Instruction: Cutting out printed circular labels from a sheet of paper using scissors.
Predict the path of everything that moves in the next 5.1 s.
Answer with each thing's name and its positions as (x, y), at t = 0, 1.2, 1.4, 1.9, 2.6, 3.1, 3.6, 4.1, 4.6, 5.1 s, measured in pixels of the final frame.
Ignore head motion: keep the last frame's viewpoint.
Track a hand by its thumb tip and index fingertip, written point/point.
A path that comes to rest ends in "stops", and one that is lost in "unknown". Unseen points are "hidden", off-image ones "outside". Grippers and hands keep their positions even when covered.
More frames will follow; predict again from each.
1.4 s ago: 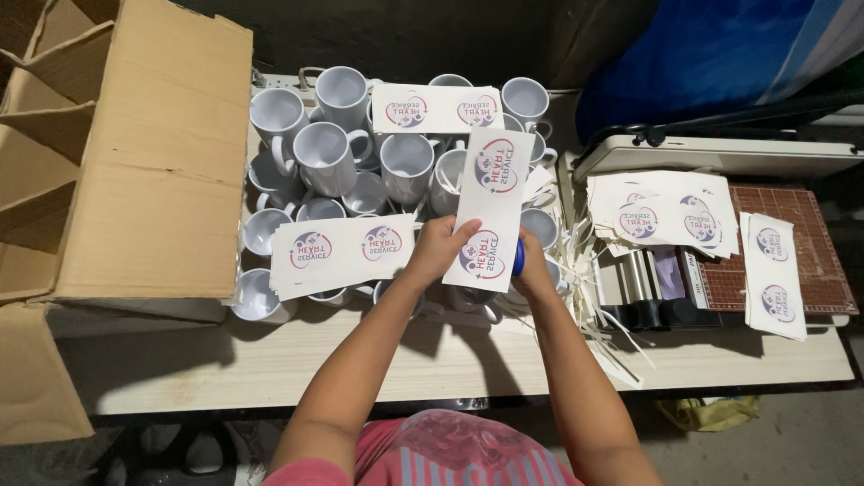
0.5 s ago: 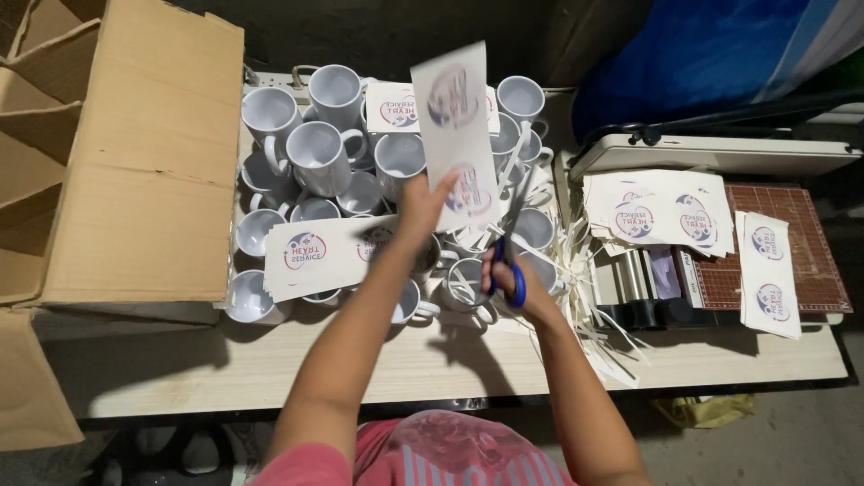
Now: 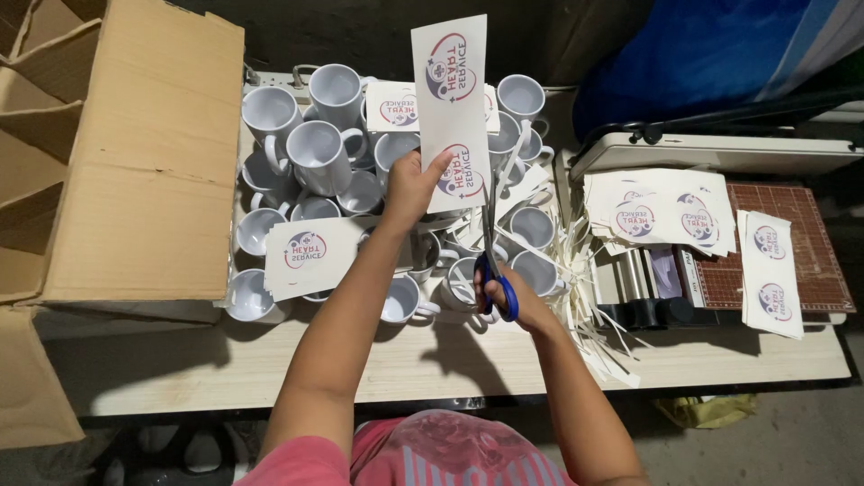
blue-handled scissors: (491, 263) (495, 264) (500, 264) (499, 267) (501, 230) (519, 217) stops
paper sheet with two printed logos: (454, 115) (463, 135) (474, 145) (472, 157) (443, 155) (419, 117) (435, 108) (443, 108) stops
left hand: (450, 154)/(449, 160) (454, 168)/(454, 184) (461, 175)/(462, 186) (462, 188)/(460, 200) (441, 176)/(452, 181) (446, 120)/(460, 120) (461, 112)/(473, 119) (466, 117)/(481, 122) (463, 138)/(467, 110) (471, 133)/(472, 115)
right hand: (494, 286)/(477, 282) (479, 264)/(482, 273) (483, 258)/(481, 263) (480, 252)/(482, 264) (479, 242)/(489, 253) (511, 242)/(525, 241) (520, 245)/(530, 240) stops

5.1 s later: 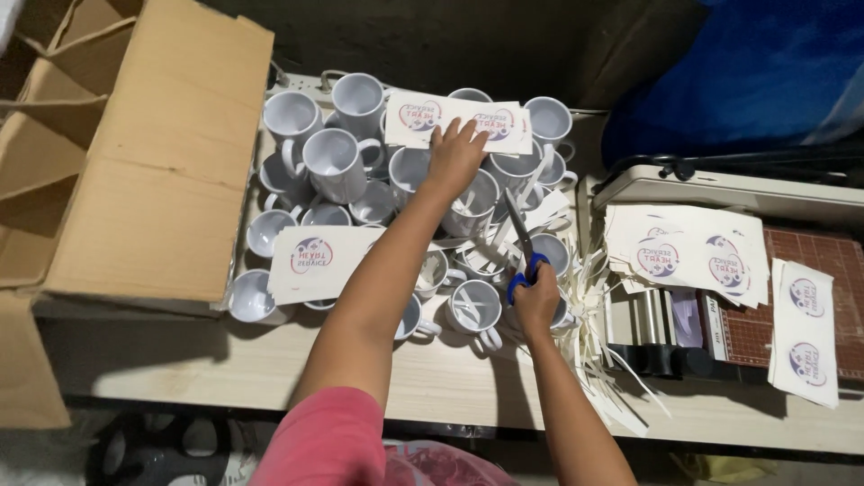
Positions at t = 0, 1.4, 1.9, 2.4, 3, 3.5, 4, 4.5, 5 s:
blue-handled scissors: (525, 247) (507, 244) (398, 225) (411, 231) (510, 168) (531, 177) (544, 179) (562, 198) (471, 294)
paper sheet with two printed logos: (455, 121) (402, 146) stops
paper sheet with two printed logos: (333, 261) (333, 261) (338, 269) (337, 267) (400, 194) (432, 178) (428, 182) (406, 182) (392, 183)
left hand: (483, 154)/(486, 135) (341, 279)/(336, 237) (339, 278)/(332, 237) (334, 273)/(335, 229) (430, 231)/(425, 205) (484, 264)/(470, 251) (441, 240)/(447, 253) (413, 212)/(425, 236) (412, 209)/(429, 226)
right hand: (522, 275)/(533, 269) (495, 260)/(507, 257) (408, 250)/(406, 232) (416, 250)/(412, 235) (483, 206)/(485, 199) (497, 194)/(510, 191) (503, 197)/(513, 177) (531, 207)/(554, 203) (472, 325)/(456, 311)

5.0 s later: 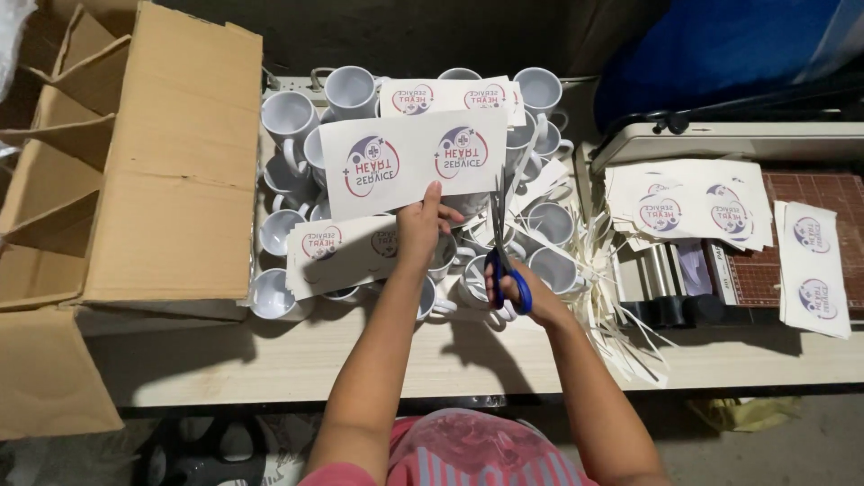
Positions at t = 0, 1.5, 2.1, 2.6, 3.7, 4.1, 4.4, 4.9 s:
blue-handled scissors: (501, 257) (520, 254) (534, 205) (497, 268) (499, 261) (501, 260) (506, 258) (511, 251)
paper sheet with two printed logos: (414, 161) (449, 174) (474, 152) (454, 117) (461, 131) (461, 131) (468, 137) (473, 151)
left hand: (435, 183)/(453, 199) (462, 204)/(474, 215) (440, 176)/(433, 184) (422, 154)/(423, 167) (430, 164)/(432, 177) (429, 166)/(434, 176) (434, 170)/(437, 173) (441, 182)/(446, 188)
right hand: (508, 282)/(487, 276) (504, 246)/(502, 254) (500, 224)/(508, 219) (499, 300)/(486, 294) (484, 269)/(487, 278) (480, 259)/(487, 272) (482, 248)/(486, 257) (483, 227)/(479, 229)

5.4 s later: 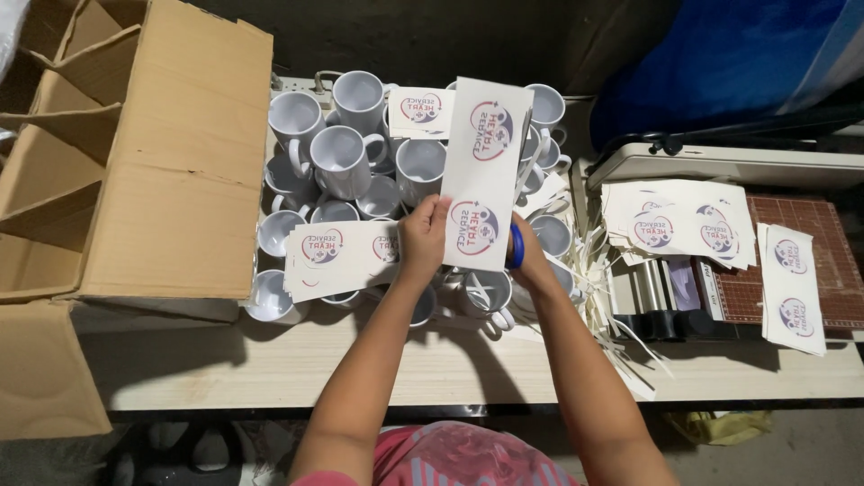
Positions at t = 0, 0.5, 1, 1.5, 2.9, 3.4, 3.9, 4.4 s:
blue-handled scissors: (516, 244) (516, 231) (561, 170) (537, 186) (501, 248) (509, 246) (515, 254) (543, 225)
paper sheet with two printed logos: (483, 173) (482, 194) (455, 217) (423, 177) (416, 157) (435, 168) (451, 176) (470, 193)
left hand: (448, 199)/(449, 203) (449, 215)/(449, 218) (421, 208)/(426, 209) (443, 199)/(455, 210) (444, 170)/(450, 215) (456, 186)/(466, 209) (468, 198)/(465, 247) (459, 224)/(459, 232)
right hand: (495, 223)/(485, 209) (491, 224)/(485, 210) (530, 196)/(537, 181) (497, 201)/(509, 195) (485, 266)/(485, 274) (496, 257)/(492, 259) (506, 249)/(499, 254) (515, 245)/(513, 243)

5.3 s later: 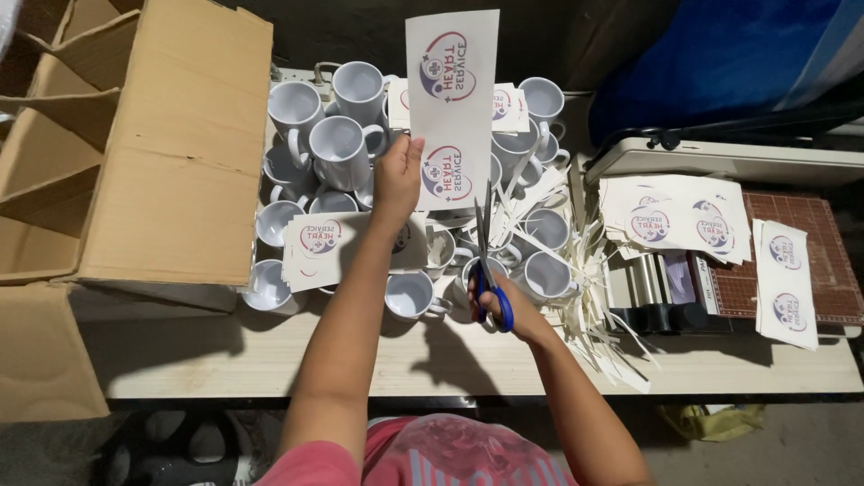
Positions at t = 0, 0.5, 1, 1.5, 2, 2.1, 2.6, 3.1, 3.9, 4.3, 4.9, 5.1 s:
blue-handled scissors: (487, 270) (489, 265) (493, 260) (497, 267) (506, 272) (509, 270) (518, 263) (523, 255) (578, 196) (588, 198) (507, 255) (507, 247)
paper sheet with two printed logos: (451, 112) (457, 117) (472, 137) (477, 147) (484, 166) (485, 168) (493, 185) (497, 204) (469, 190) (467, 197) (424, 157) (426, 161)
left hand: (420, 139)/(416, 158) (425, 141)/(419, 162) (435, 158)/(435, 171) (443, 170)/(444, 178) (452, 185)/(456, 196) (453, 186)/(455, 197) (463, 199)/(466, 207) (470, 215)/(470, 221) (440, 220)/(463, 229) (497, 244)/(493, 254) (446, 170)/(448, 170) (447, 171)/(451, 175)
right hand: (485, 298)/(469, 289) (479, 284)/(475, 287) (487, 278)/(477, 277) (478, 259)/(478, 267) (488, 254)/(482, 252) (491, 251)/(483, 251) (500, 233)/(488, 227) (504, 237)/(498, 223) (541, 207)/(541, 206) (547, 207)/(552, 204) (505, 286)/(484, 267) (509, 277)/(487, 266)

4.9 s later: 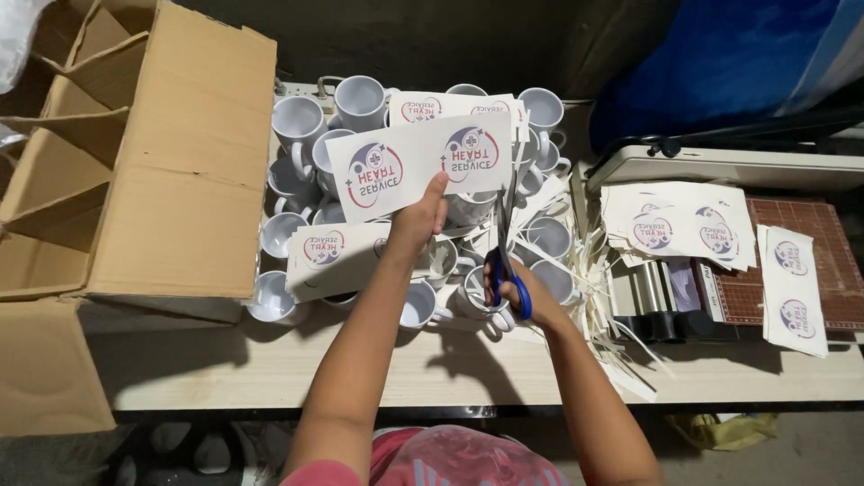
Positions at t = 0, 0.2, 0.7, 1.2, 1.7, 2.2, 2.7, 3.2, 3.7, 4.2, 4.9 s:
blue-handled scissors: (506, 259) (506, 251) (506, 249) (500, 251) (505, 254) (505, 251) (556, 253) (552, 238) stops
paper sheet with two printed logos: (421, 163) (424, 167) (428, 170) (431, 173) (439, 185) (439, 200) (418, 180) (475, 84) (466, 112) (466, 115) (461, 116)
left hand: (444, 175)/(446, 176) (444, 176)/(449, 181) (447, 177)/(450, 182) (447, 179)/(451, 195) (453, 194)/(443, 235) (452, 211)/(448, 242) (425, 197)/(422, 195) (437, 88)/(437, 77) (447, 101)/(451, 91) (466, 105)/(463, 92) (548, 165)/(547, 156)
right hand: (504, 290)/(484, 271) (508, 281)/(487, 270) (505, 279)/(487, 268) (487, 270)/(489, 276) (489, 261)/(490, 269) (488, 262)/(491, 270) (537, 248)/(554, 254) stops

